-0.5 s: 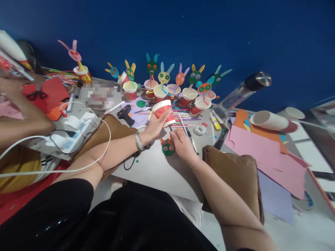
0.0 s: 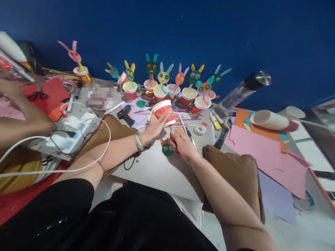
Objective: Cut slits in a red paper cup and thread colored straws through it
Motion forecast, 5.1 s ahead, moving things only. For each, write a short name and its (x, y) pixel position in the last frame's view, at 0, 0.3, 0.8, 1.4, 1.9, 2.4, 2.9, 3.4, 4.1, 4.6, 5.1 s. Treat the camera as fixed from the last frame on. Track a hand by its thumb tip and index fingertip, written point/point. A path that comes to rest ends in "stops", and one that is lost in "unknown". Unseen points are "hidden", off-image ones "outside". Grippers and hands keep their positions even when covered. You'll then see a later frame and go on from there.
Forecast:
red paper cup: (165, 113) (165, 113) (165, 113) (167, 112) (167, 113) (167, 113) (168, 112) stops
small dark thread snips: (172, 131) (173, 130) (173, 130) (176, 129) (175, 131) (177, 134) (178, 128) (179, 127) (178, 127) (181, 134) (178, 128)
left hand: (173, 108)/(169, 110) (172, 109)/(169, 110) (174, 109)/(169, 109) (177, 112)/(173, 112) (176, 110)/(172, 111) (175, 108)/(173, 114) (171, 110)/(176, 114) (176, 110)/(177, 114) (177, 111)/(176, 116) (179, 111)/(177, 116) (177, 113)/(175, 116)
right hand: (169, 129)/(173, 138) (170, 132)/(173, 136) (170, 131)/(174, 136) (173, 130)/(175, 133) (173, 127)/(175, 135) (174, 126)/(174, 135) (175, 131)/(179, 131) (177, 130)/(179, 131) (177, 129)/(179, 132) (177, 124)/(178, 135) (177, 131)/(178, 130)

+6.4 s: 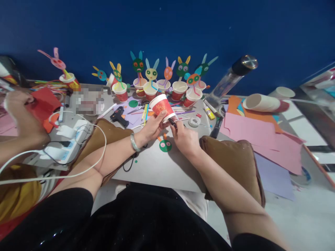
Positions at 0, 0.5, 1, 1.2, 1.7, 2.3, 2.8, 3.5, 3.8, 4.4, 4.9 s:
red paper cup: (162, 108) (162, 107) (163, 109) (162, 108) (162, 107) (158, 105) (162, 106) (166, 110) (166, 112) (165, 112) (170, 114)
small dark thread snips: (174, 125) (175, 129) (173, 126) (174, 132) (177, 131) (184, 117) (187, 118) (196, 117) (194, 114) (189, 115) (183, 118)
left hand: (168, 108)/(168, 112) (169, 107)/(170, 112) (167, 109)/(169, 110) (168, 109)/(169, 109) (171, 110)/(170, 111) (154, 99)/(167, 107) (157, 101)/(171, 110) (164, 111)/(171, 113) (164, 110)/(172, 113) (162, 106)/(171, 113) (167, 109)/(175, 114)
right hand: (171, 126)/(173, 127) (171, 121)/(172, 131) (167, 125)/(172, 132) (169, 123)/(171, 131) (169, 121)/(172, 130) (183, 119)/(183, 127) (183, 122)/(184, 124) (182, 117)/(189, 122) (183, 112)/(187, 120) (179, 113)/(181, 123) (178, 113)/(178, 123)

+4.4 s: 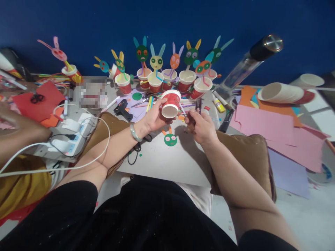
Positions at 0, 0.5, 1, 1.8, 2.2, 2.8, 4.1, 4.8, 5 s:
red paper cup: (171, 104) (177, 106) (168, 106) (167, 107) (167, 106) (164, 105) (164, 100) stops
small dark thread snips: (198, 107) (192, 110) (186, 112) (178, 116) (177, 116) (176, 116) (179, 120) (178, 115) (178, 115)
left hand: (168, 98)/(178, 105) (173, 101)/(182, 106) (166, 95)/(173, 99) (164, 96)/(170, 100) (165, 96)/(170, 99) (165, 94)/(166, 96) (164, 93)/(165, 95) (162, 93)/(168, 94) (162, 91)/(168, 96)
right hand: (187, 105)/(189, 115) (185, 105)/(186, 116) (191, 108)/(188, 117) (177, 118)/(181, 120) (178, 119)/(179, 120) (179, 120)/(178, 122) (177, 113)/(175, 123) (176, 117)/(177, 124) (176, 117)/(178, 121)

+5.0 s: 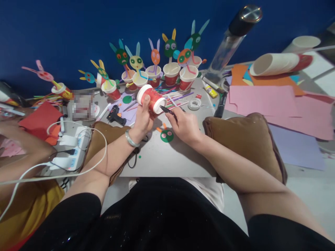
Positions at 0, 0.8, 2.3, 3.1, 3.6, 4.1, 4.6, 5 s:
red paper cup: (152, 100) (166, 113) (165, 112) (165, 110) (161, 105) (157, 101) stops
small dark thread snips: (167, 111) (183, 100) (182, 110) (182, 107) (185, 106) (172, 109) stops
left hand: (145, 91)/(154, 93) (162, 108)/(170, 107) (171, 119)/(171, 103) (168, 117)/(169, 101) (165, 110)/(159, 96) (162, 107)/(153, 93) (165, 108)/(154, 92) (165, 109)/(154, 93)
right hand: (166, 113)/(169, 116) (174, 101)/(177, 102) (170, 112)/(176, 103) (170, 110)/(173, 107) (173, 107)/(179, 103) (168, 114)/(171, 114) stops

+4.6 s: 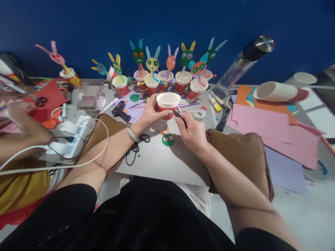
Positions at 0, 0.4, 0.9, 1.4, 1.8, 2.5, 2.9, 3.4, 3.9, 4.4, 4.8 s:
left hand: (174, 113)/(165, 95) (175, 113)/(165, 96) (175, 114)/(166, 100) (175, 115)/(163, 106) (174, 112)/(162, 110) (170, 111)/(164, 112) (170, 111)/(164, 115) (174, 112)/(167, 114) (173, 111)/(171, 108) (173, 111)/(173, 110) (174, 113)/(174, 112)

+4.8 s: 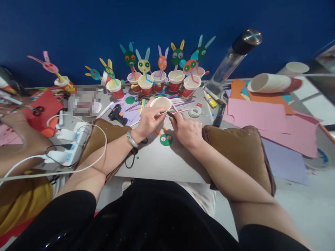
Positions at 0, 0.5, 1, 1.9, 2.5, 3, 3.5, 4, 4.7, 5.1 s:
red paper cup: (160, 107) (160, 107) (160, 107) (159, 109) (166, 117) (169, 112) (177, 107) (170, 111) (168, 109) (167, 110)
small dark thread snips: (172, 116) (172, 120) (172, 116) (174, 116) (180, 109) (182, 111) (180, 113) (179, 115) (187, 113) (185, 115)
left hand: (168, 113)/(169, 112) (166, 112)/(168, 112) (167, 112)/(168, 111) (164, 108)/(164, 108) (164, 109)/(163, 111) (163, 108)/(161, 96) (172, 118)/(169, 102) (171, 117)/(165, 103) (169, 115)/(167, 102) (168, 120)/(166, 100)
right hand: (170, 117)/(173, 119) (168, 112)/(172, 123) (168, 114)/(172, 122) (170, 112)/(175, 122) (174, 106)/(177, 116) (166, 119)/(176, 116) (167, 116)/(184, 113) (164, 123)/(176, 115) (167, 116)/(179, 113) (168, 119)/(176, 116)

